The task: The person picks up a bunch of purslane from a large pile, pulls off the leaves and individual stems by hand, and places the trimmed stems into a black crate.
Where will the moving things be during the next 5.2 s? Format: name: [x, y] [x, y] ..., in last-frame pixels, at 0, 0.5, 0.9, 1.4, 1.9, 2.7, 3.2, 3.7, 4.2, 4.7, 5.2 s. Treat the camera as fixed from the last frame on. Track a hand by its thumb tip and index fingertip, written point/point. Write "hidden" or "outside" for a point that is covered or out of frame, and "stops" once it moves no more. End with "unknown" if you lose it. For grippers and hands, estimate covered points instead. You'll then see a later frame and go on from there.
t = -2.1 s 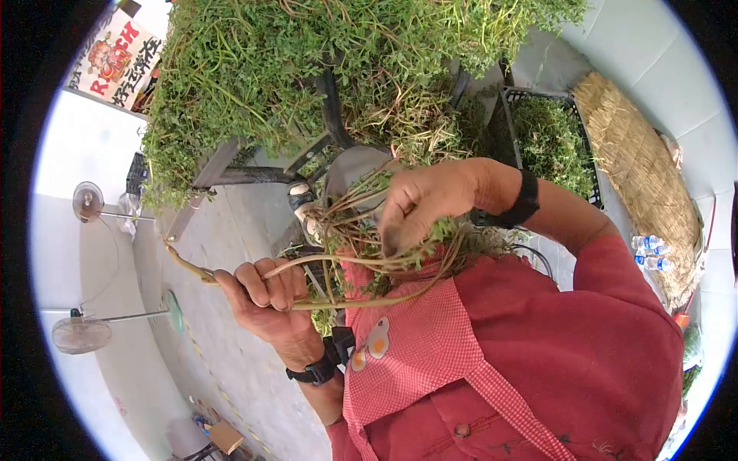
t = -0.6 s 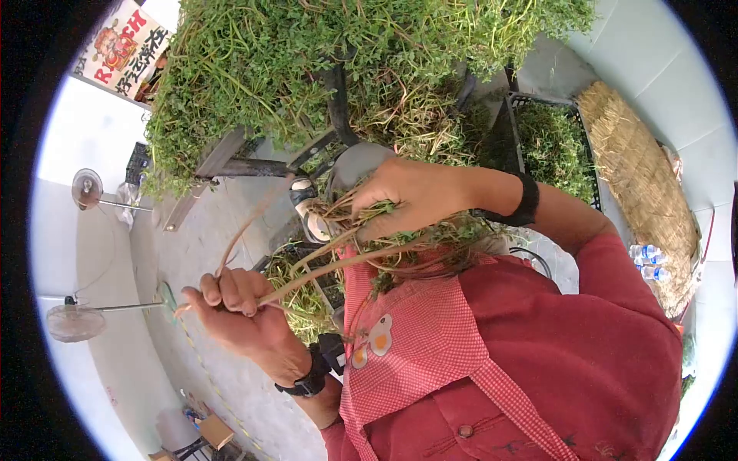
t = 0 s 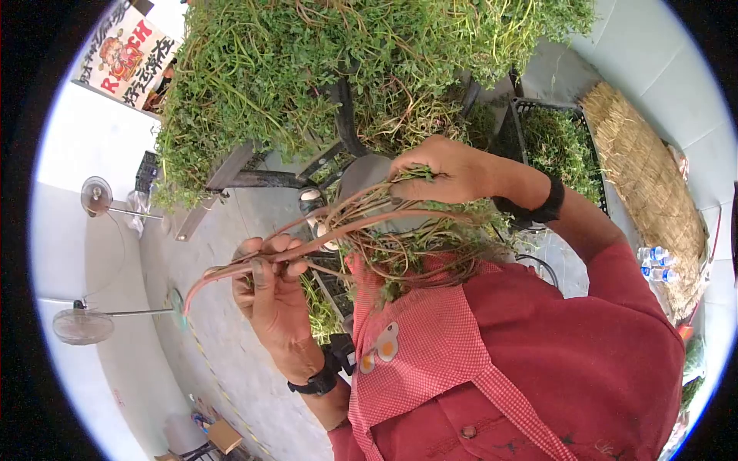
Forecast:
bunch of reddish purslane stems: [311, 242] [329, 248] [332, 252] [347, 237] [331, 241] [293, 251] [284, 257] [291, 254] [295, 256] [286, 248] [278, 248]
left hand: [256, 266]/[256, 240] [251, 266]/[258, 251] [251, 275]/[258, 254] [256, 278]/[260, 257] [215, 289]/[228, 267] [239, 267]/[252, 252] [252, 263]/[265, 252] [255, 257]/[267, 247] [265, 260]/[275, 250] [238, 283]/[248, 262] [226, 270]/[241, 252]
right hand: [401, 195]/[392, 184] [406, 170]/[406, 171] [421, 214]/[411, 203] [412, 209]/[416, 196] [549, 98]/[554, 95] [389, 263]/[376, 242] [363, 258]/[369, 264] [369, 263]/[368, 271] [371, 251]/[382, 246] [422, 167]/[419, 155] [500, 98]/[491, 82]

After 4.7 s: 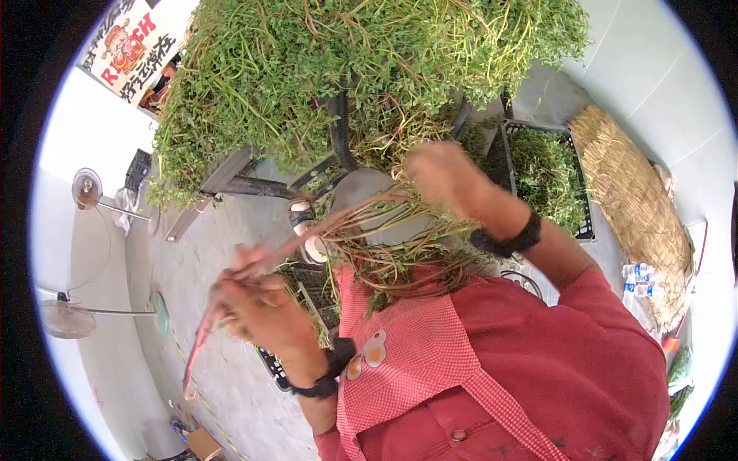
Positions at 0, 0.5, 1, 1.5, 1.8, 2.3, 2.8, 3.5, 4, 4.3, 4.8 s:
bunch of reddish purslane stems: [283, 251] [274, 252] [261, 263] [253, 258] [250, 264] [219, 326] [250, 248] [269, 273] [284, 280] [287, 278] [315, 267]
long thick reddish purslane stem: hidden hidden hidden hidden [225, 266] [264, 116] [181, 94] [251, 164] [270, 116] [273, 124] [282, 123]
left hand: [234, 282]/[244, 263] [220, 269]/[236, 253] [246, 261]/[260, 252] [251, 264]/[249, 244] [249, 257]/[262, 246] [169, 321]/[188, 341] [226, 219]/[274, 190] [262, 240]/[296, 223] [287, 256]/[307, 246] [293, 249]/[313, 236] [326, 246]/[349, 234]
right hand: [416, 182]/[414, 170] [493, 119]/[484, 103] [332, 245]/[325, 233] [335, 231]/[329, 234] [329, 233]/[331, 236] [326, 89]/[330, 110] outside/[123, 40] [230, 87]/[221, 96] [263, 71]/[245, 84] [260, 84]/[253, 99] [270, 108]/[269, 107]

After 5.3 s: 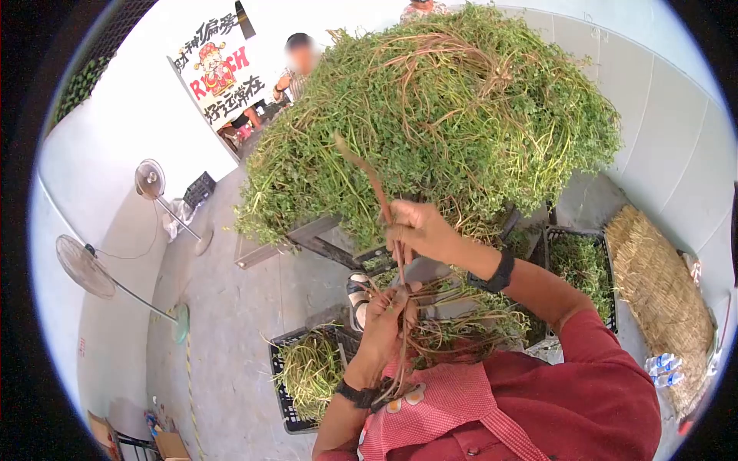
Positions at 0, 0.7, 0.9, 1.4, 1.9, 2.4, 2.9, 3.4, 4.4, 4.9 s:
bunch of reddish purslane stems: [398, 317] [367, 367] [354, 369] [320, 337] [327, 324] [336, 315] [333, 315] [339, 314] [333, 328] [332, 342]
long thick reddish purslane stem: [390, 225] [337, 339] [353, 335] hidden hidden hidden hidden hidden hidden hidden
left hand: [404, 289]/[417, 287] [360, 323]/[366, 320] [343, 313]/[354, 311] [286, 305]/[290, 297] [280, 305]/[285, 295] [284, 304]/[291, 292] [293, 304]/[300, 293] [315, 300]/[330, 295] [281, 313]/[295, 326] [273, 327]/[299, 345]
right hand: [388, 229]/[385, 222] [370, 335]/[361, 326] [391, 328]/[384, 317] [519, 302]/[524, 306] [446, 263]/[439, 258] [380, 313]/[378, 319] [379, 318]/[382, 322] [383, 306]/[379, 304] [385, 352]/[376, 341] [388, 335]/[395, 330]

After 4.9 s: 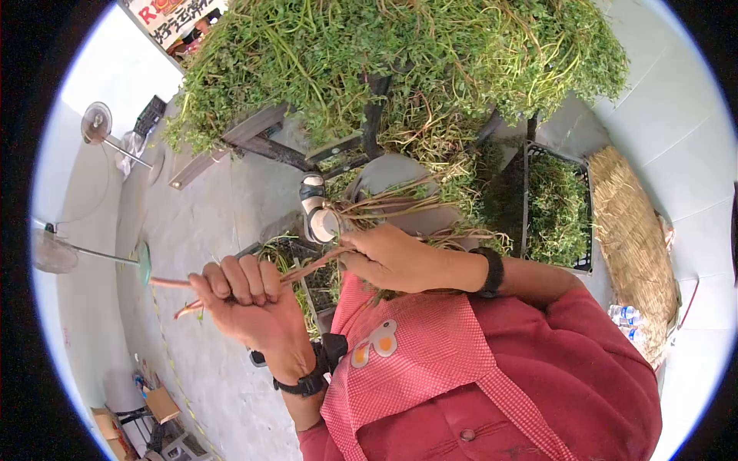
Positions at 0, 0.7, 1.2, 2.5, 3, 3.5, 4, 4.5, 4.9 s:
bunch of reddish purslane stems: [271, 282] [259, 293] [286, 285] hidden hidden hidden hidden hidden hidden
left hand: [190, 274]/[225, 295] [214, 264]/[238, 293] [267, 252]/[281, 273] [317, 278]/[295, 263] [366, 273]/[350, 252] [362, 270]/[353, 254] [361, 272]/[357, 256] [362, 273]/[356, 256] [359, 277]/[343, 251]
right hand: [347, 264]/[356, 254] [556, 143]/[560, 133] [474, 164]/[471, 150] [403, 233]/[397, 184] [407, 233]/[402, 186] stops

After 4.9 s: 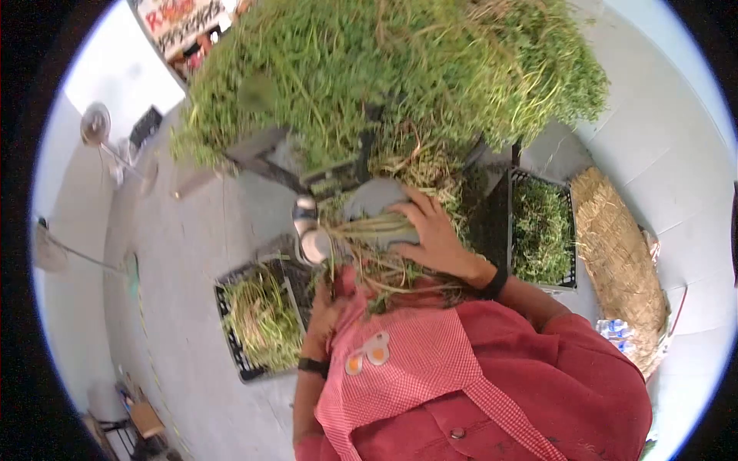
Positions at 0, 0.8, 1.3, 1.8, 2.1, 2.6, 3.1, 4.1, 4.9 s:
large bunch of leafy purslane: [386, 254] [383, 255] [371, 256] [381, 254] [380, 259] [382, 263] [415, 276] stops
small bunch of green purslane stems: hidden hidden hidden [301, 260] [241, 297] [209, 313] [250, 267] [265, 218] [268, 226]
left hand: [352, 292]/[336, 268] [324, 239]/[326, 231] [316, 235]/[321, 226] [260, 253]/[268, 249] [141, 293]/[147, 285] [107, 282]/[118, 280] [163, 206]/[179, 205] [221, 199]/[240, 188] [263, 225]/[291, 231]
right hand: [397, 248]/[395, 209] [398, 239]/[394, 210] [343, 230]/[347, 204] [349, 207]/[345, 192] [357, 215]/[351, 195] [364, 222]/[355, 201] [304, 244]/[295, 209] [305, 241]/[306, 215] [303, 215]/[319, 223]

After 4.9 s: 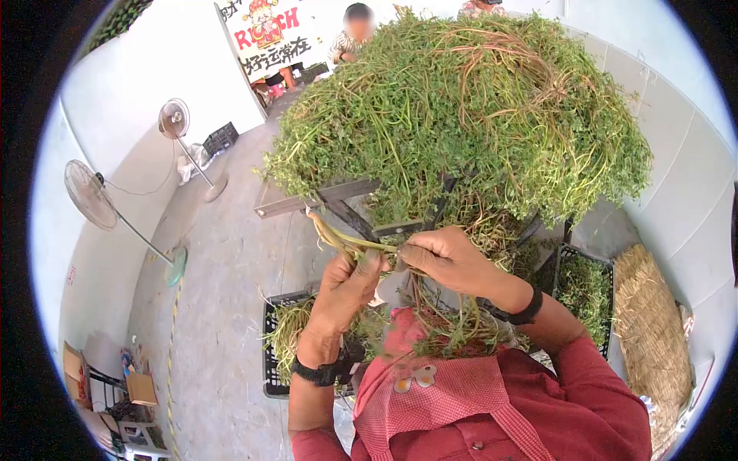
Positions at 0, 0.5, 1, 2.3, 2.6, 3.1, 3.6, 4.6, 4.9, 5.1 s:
small bunch of green purslane stems: [371, 256] [363, 274] [299, 302] [412, 258] [412, 261] [402, 265] [405, 265] [460, 350] [404, 311] [397, 304]
thick green purslane stem: [369, 244] [400, 258] [427, 236] [429, 224] [429, 227] [413, 234] [421, 243] [433, 295] hidden hidden
left hand: [370, 254]/[386, 264] [344, 248]/[357, 251] [297, 260]/[303, 268] [437, 252]/[433, 252] [425, 247]/[426, 249] [405, 247]/[408, 246] [407, 244]/[415, 253] [459, 357]/[471, 349] [372, 241]/[383, 251] [348, 235]/[368, 243]
right hand: [403, 253]/[408, 263] [417, 262]/[419, 268] [446, 248]/[445, 258] [420, 207]/[414, 225] [420, 212]/[416, 229] [412, 233]/[417, 242] [418, 219]/[420, 232] [440, 302]/[446, 320] [514, 226]/[520, 226] [492, 244]/[486, 235]

